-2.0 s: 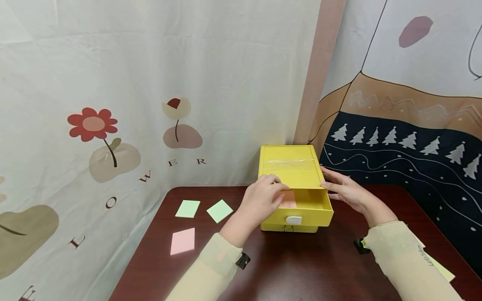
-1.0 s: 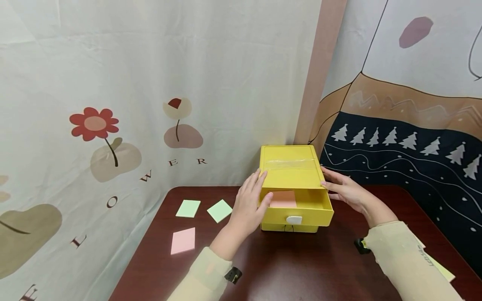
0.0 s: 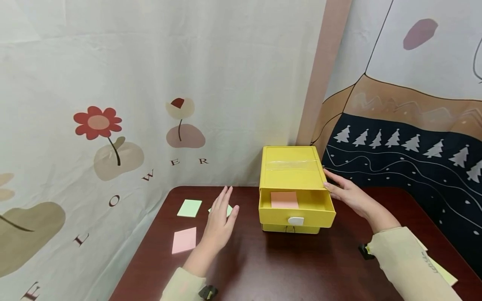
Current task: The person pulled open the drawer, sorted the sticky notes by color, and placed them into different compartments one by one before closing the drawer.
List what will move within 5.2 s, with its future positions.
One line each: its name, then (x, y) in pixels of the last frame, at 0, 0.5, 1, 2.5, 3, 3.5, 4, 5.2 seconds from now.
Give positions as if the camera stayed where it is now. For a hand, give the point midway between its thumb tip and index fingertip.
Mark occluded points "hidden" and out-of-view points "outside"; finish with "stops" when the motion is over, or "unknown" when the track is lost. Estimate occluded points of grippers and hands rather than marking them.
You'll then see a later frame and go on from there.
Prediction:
pink sticky note pad: (185, 240) (185, 240) (185, 240) (186, 236) (187, 237) (187, 236) (188, 235) (194, 224)
left hand: (228, 196) (217, 202) (207, 214) (177, 240) (178, 243) (177, 241) (172, 231) (186, 227)

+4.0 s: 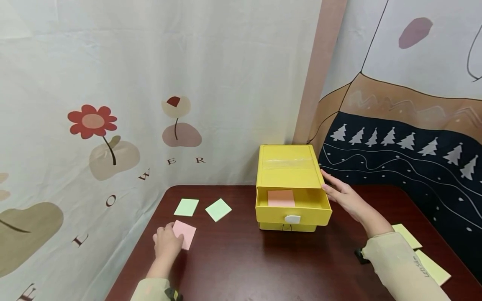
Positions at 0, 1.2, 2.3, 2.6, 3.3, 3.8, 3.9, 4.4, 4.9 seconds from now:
pink sticky note pad: (185, 234) (191, 223) (207, 211) (209, 208) (220, 202) (229, 198) (231, 198) (239, 193) (257, 193)
left hand: (168, 230) (183, 226) (197, 216) (199, 215) (210, 209) (220, 206) (222, 205) (229, 202) (247, 203)

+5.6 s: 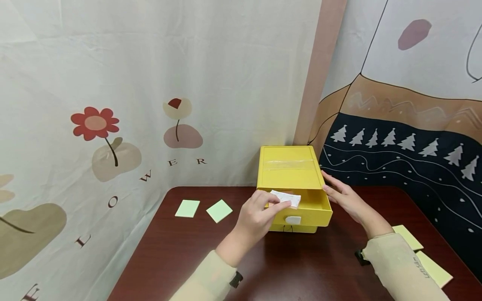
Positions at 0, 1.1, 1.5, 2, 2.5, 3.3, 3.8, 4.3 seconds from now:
pink sticky note pad: (285, 199) (301, 199) (307, 198) (312, 197) (313, 197) (309, 198) (309, 198) (303, 203)
left hand: (278, 204) (294, 201) (298, 199) (303, 198) (306, 199) (301, 201) (300, 203) (300, 198)

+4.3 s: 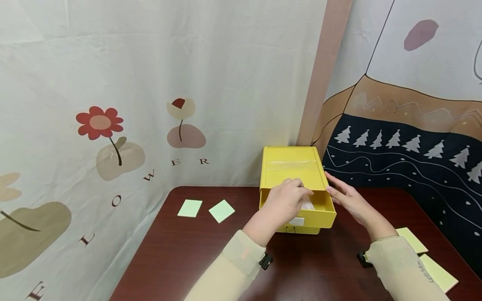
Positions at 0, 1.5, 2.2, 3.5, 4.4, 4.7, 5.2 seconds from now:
pink sticky note pad: (307, 204) (298, 198) (298, 198) (298, 198) hidden hidden hidden
yellow upper drawer: (301, 214) (298, 214) (298, 212) (296, 205) (296, 203) stops
left hand: (304, 199) (275, 214) (277, 210) (276, 201) (272, 199) stops

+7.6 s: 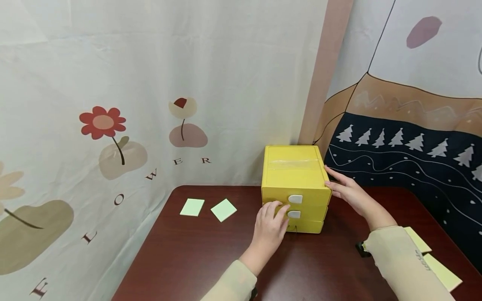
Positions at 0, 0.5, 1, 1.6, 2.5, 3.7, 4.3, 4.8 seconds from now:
yellow lower drawer: (294, 215) (295, 215) (296, 215) (297, 218) (296, 223) (297, 229) (297, 232) (297, 234)
left hand: (283, 213) (289, 216) (289, 214) (290, 218) (292, 226) (293, 234) (293, 238) (294, 241)

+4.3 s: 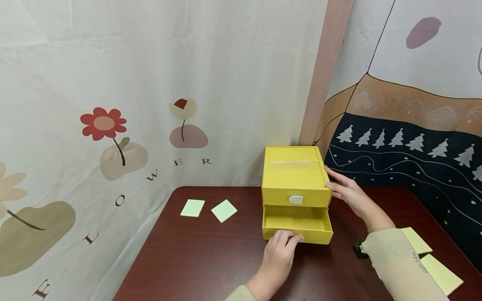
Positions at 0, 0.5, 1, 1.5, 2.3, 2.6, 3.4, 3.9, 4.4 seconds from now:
left hand: (294, 239) (294, 241) (294, 242) (294, 241) (273, 231) (253, 216) (230, 202) (223, 204) (220, 208)

